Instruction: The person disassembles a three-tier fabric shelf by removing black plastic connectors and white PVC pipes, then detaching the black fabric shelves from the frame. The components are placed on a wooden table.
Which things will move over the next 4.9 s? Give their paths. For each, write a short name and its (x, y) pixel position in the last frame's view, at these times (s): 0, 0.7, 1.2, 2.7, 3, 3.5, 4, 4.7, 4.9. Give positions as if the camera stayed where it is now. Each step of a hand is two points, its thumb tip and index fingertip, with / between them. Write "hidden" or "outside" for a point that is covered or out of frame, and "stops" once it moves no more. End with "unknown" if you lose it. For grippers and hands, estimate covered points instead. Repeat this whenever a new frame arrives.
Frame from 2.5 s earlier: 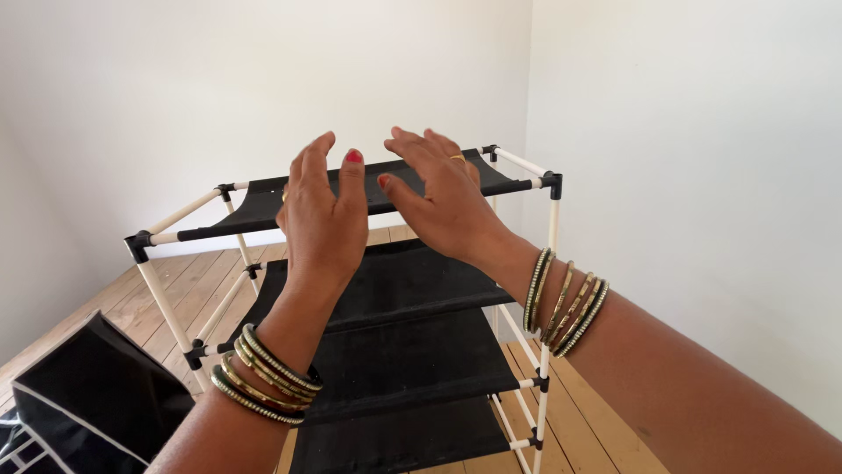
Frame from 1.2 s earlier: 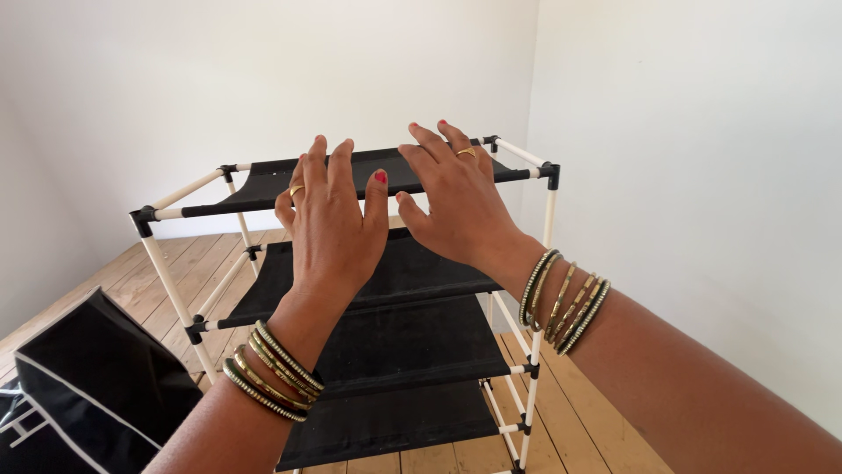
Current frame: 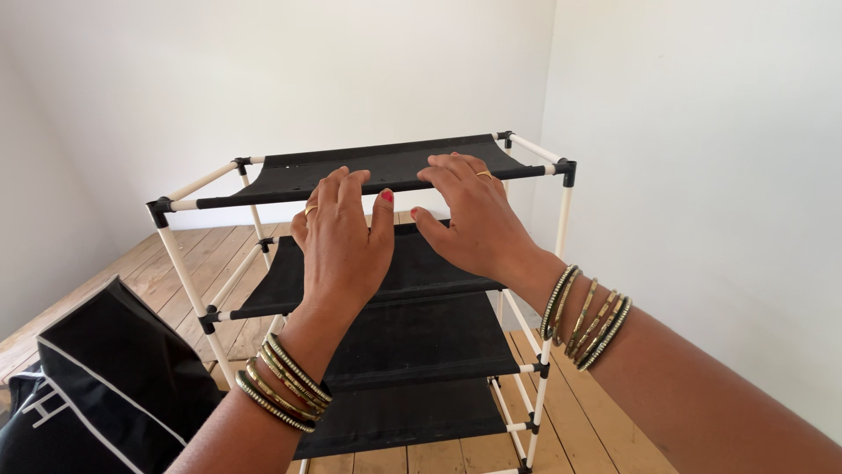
black fabric shelf: (382, 166) (382, 166) (382, 166) (407, 172) (408, 174) (405, 173) (398, 175) (394, 176) (391, 175)
left hand: (386, 196)/(364, 177) (378, 195)/(357, 177) (342, 189)/(327, 173) (248, 198)/(256, 209) (228, 191)/(244, 200) (217, 196)/(233, 206) (249, 241)/(263, 252) (234, 237)/(249, 241) (235, 243)/(249, 247)
right hand: (418, 216)/(424, 177) (405, 216)/(412, 181) (362, 212)/(371, 180) (256, 221)/(268, 202) (256, 210)/(264, 209) (232, 214)/(251, 217) (228, 219)/(253, 228) (196, 222)/(229, 224) (197, 233)/(233, 220)

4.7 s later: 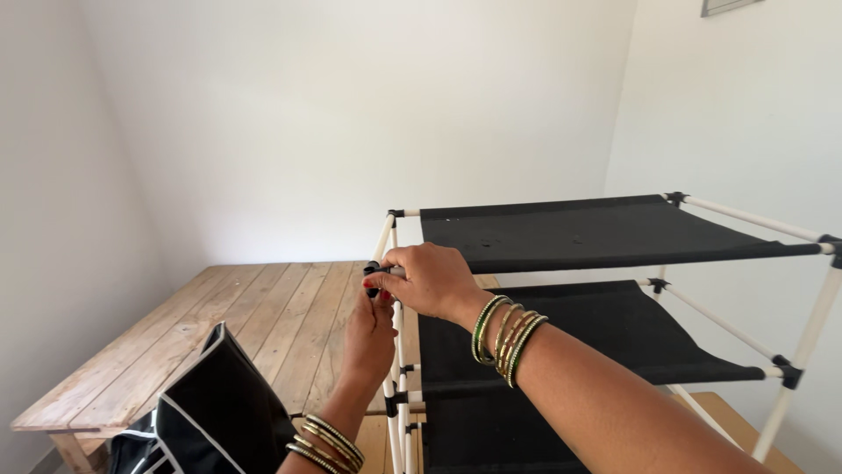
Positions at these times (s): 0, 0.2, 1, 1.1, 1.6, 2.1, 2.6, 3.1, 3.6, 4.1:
black fabric shelf: (572, 234) (568, 233) (576, 237) (576, 239) (585, 234) (598, 229) (582, 232) (529, 241) (509, 250) (505, 255)
black plastic corner connector: (833, 248) (833, 248) (833, 248) (833, 248) (833, 248) (833, 248) (833, 248) (833, 248) (820, 248) (809, 248)
left hand: (381, 293)/(391, 297) (381, 300)/(390, 303) (372, 268)/(387, 293) (386, 272)/(391, 297) (392, 259)/(368, 266) (532, 248)/(511, 239) (633, 249)/(610, 244) (701, 237)/(683, 236) (769, 236)/(758, 237) (781, 258)/(758, 255)
right hand: (365, 281)/(388, 282) (365, 293)/(391, 277) (406, 285)/(410, 299) (403, 290)/(406, 301) (444, 283)/(440, 270) (558, 263)/(551, 255) (650, 251)/(638, 250) (715, 236)/(704, 235) (775, 228)/(758, 235) (799, 238)/(785, 249)

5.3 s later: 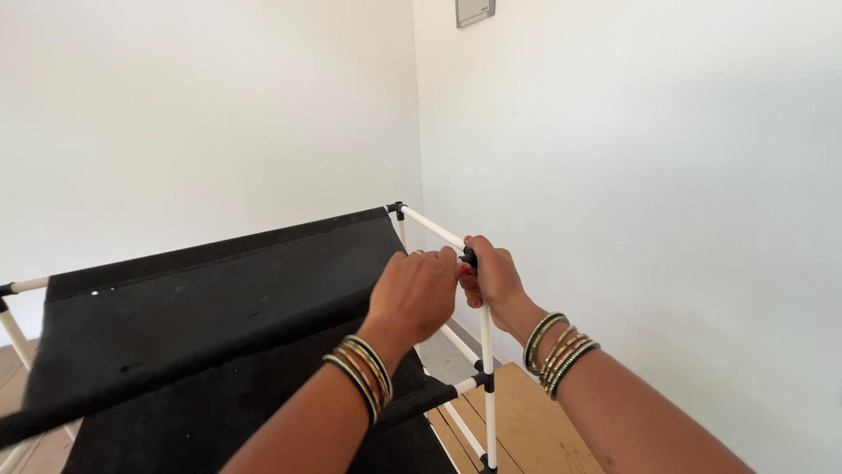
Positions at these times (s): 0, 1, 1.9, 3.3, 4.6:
black fabric shelf: (217, 311) (232, 300) (241, 304) (254, 329) (245, 313)
short white PVC pipe: (435, 229) (435, 229) (435, 229) (435, 229) (471, 240)
black plastic corner connector: (470, 258) (461, 255) hidden (532, 268) (522, 287)
left hand: (453, 273)/(441, 278) (440, 283)/(439, 257) (448, 279)/(424, 298) (457, 306)/(425, 310) (493, 252)/(511, 270)
right hand: (470, 239)/(479, 272) (466, 231)/(464, 234) (458, 270)/(469, 266) (518, 243)/(531, 265) (520, 263)/(515, 294)

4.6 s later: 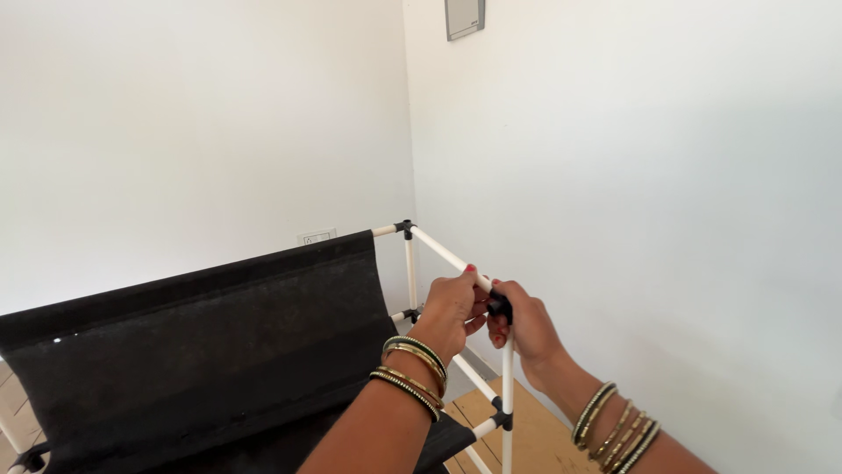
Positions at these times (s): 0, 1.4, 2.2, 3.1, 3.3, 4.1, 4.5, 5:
short white PVC pipe: (447, 257) (436, 255) (433, 249) (430, 253) (430, 253) (430, 253) hidden hidden
black plastic corner connector: (500, 305) (479, 300) (483, 339) (450, 340) stops
left hand: (472, 268)/(491, 286) (463, 268)/(476, 274) (469, 268)/(469, 258) (391, 250)/(406, 263) (386, 245)/(398, 253) (371, 239)/(367, 244) (367, 250)/(367, 252) (361, 253)/(365, 249)
right hand: (499, 279)/(495, 312) (495, 284)/(481, 309) (508, 316)/(468, 325) (444, 210)/(457, 238) (426, 207)/(438, 231) (382, 248)/(383, 227) (381, 246)/(381, 244) (386, 249)/(384, 243)

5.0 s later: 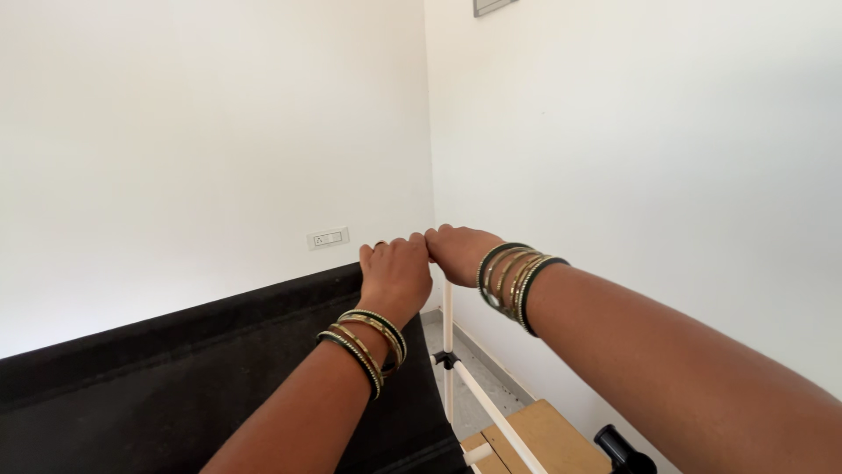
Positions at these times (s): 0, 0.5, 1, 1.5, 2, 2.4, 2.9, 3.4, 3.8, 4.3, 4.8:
short white PVC pipe: hidden hidden hidden (570, 359) (636, 367) (653, 373) (661, 380) (627, 367) (646, 381) (692, 409) (693, 379)
left hand: (413, 266)/(417, 261) (411, 271)/(417, 264) (409, 273)/(418, 268) (420, 264)/(418, 273) (460, 270)/(462, 266) (475, 272)/(478, 253) (476, 276)/(473, 270) (486, 273)/(470, 279) (506, 269)/(487, 280) (509, 267)/(496, 274) (504, 272)/(493, 280)
right hand: (445, 261)/(440, 254) (451, 260)/(439, 259) (451, 263)/(446, 261) (447, 267)/(447, 269) (475, 246)/(482, 267) (485, 235)/(504, 272) (494, 239)/(509, 280) (523, 242)/(529, 276) (526, 269)/(543, 298) (558, 308)/(554, 308) (532, 261)/(562, 287)

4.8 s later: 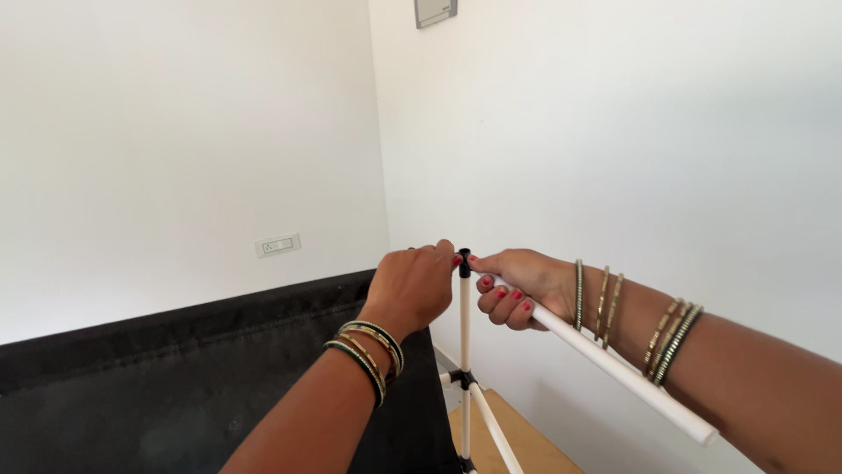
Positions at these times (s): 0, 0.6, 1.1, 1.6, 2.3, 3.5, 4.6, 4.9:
short white PVC pipe: (588, 350) (602, 346) (569, 378) (509, 317) outside hidden hidden hidden
left hand: (443, 268)/(434, 275) (440, 263)/(433, 267) (445, 255)/(431, 267) (477, 291)/(461, 279) outside (435, 250)/(420, 286) (449, 258)/(426, 286) (451, 273)/(434, 285)
right hand: (466, 256)/(491, 279) (464, 282)/(485, 305) (526, 285)/(522, 309) (507, 228)/(497, 245) (491, 237)/(483, 243) (443, 273)/(465, 271) (456, 277)/(477, 277) (461, 276)/(485, 278)

